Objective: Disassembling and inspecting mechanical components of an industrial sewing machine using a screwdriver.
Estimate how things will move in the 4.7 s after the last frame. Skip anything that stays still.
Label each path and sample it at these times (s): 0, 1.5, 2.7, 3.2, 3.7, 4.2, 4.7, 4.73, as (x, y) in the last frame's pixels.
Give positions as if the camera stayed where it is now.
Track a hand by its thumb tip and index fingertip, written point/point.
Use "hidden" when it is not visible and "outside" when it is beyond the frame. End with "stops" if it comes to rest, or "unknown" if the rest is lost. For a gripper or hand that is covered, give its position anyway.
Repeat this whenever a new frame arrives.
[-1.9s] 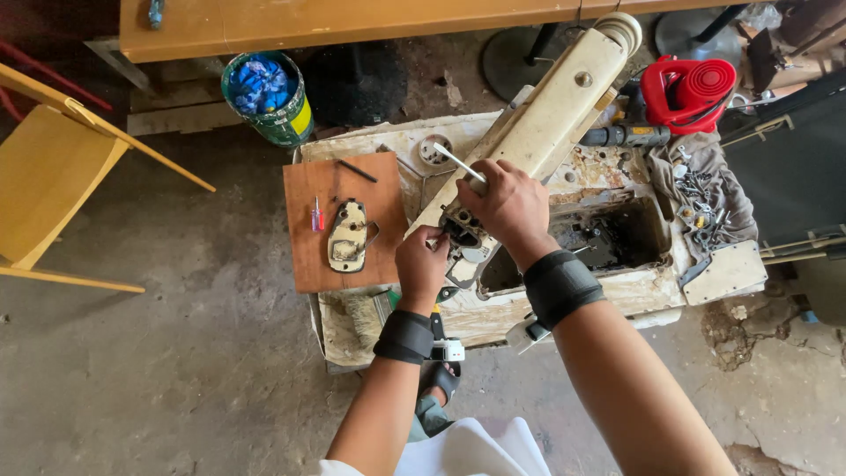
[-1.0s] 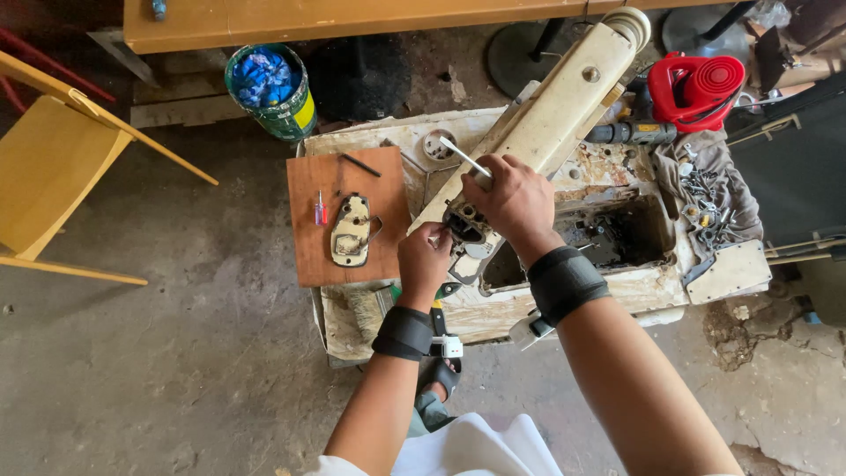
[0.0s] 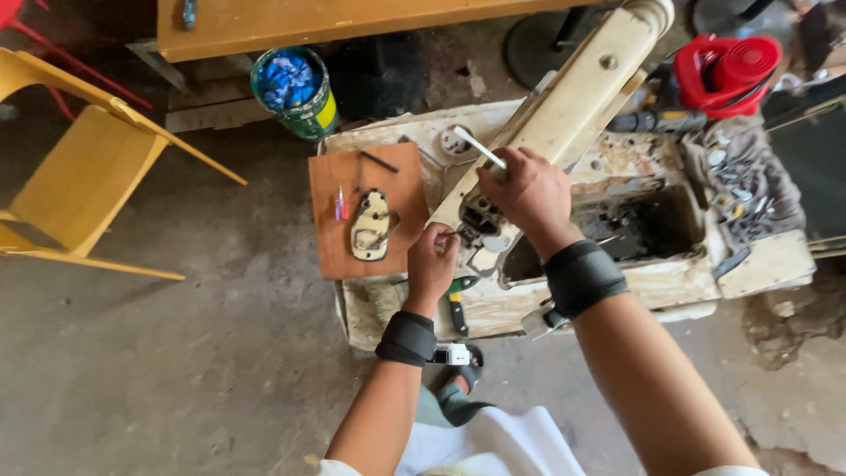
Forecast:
flathead screwdriver: (493, 157) (444, 257) (446, 259) stops
small dark hex key: (451, 233) (429, 247) (438, 236) stops
left hand: (457, 235)/(453, 234) (427, 242)/(427, 245) (485, 187)/(513, 158) stops
right hand: (479, 174)/(493, 159) (428, 248)/(434, 248) (436, 235)/(437, 234) stops

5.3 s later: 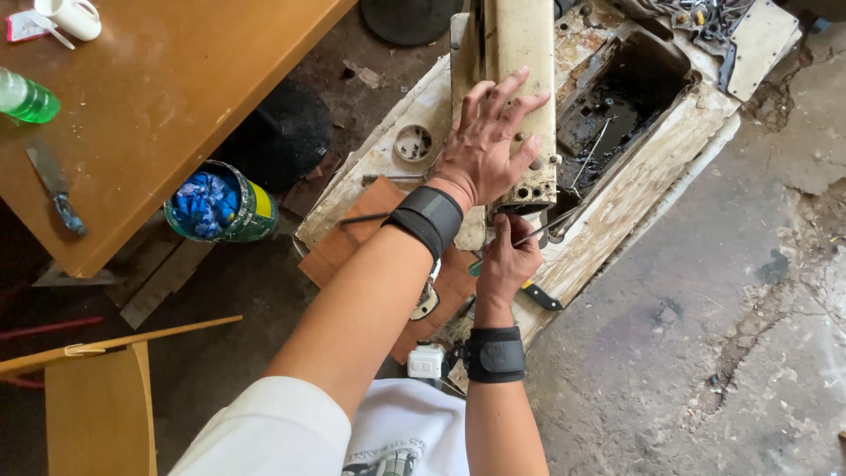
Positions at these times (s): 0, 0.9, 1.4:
flathead screwdriver: (538, 231) (532, 230) (521, 227)

